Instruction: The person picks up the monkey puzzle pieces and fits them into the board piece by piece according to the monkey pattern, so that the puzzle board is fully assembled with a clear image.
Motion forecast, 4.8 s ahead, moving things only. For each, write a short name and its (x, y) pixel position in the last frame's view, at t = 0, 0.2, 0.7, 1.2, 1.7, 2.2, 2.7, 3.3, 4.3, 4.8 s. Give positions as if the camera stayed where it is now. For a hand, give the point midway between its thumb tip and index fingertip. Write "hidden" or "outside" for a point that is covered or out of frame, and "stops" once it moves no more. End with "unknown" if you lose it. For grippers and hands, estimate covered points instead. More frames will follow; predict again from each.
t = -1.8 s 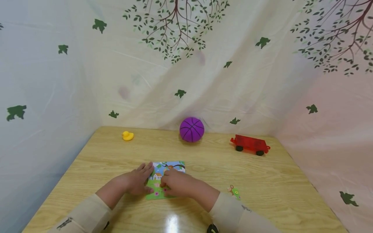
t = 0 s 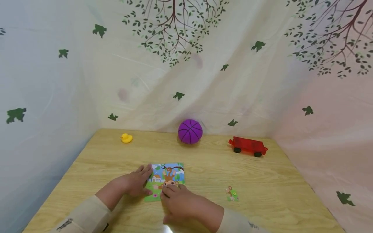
green jigsaw piece with monkey ear and flower: (232, 194) (232, 194) (230, 192) (228, 190) (220, 190) (205, 191) (181, 187) (178, 189) hidden hidden
right hand: (162, 207) (166, 202) (224, 191) (228, 195) (220, 195) (205, 195) (182, 189) (178, 192) (177, 190) (176, 193)

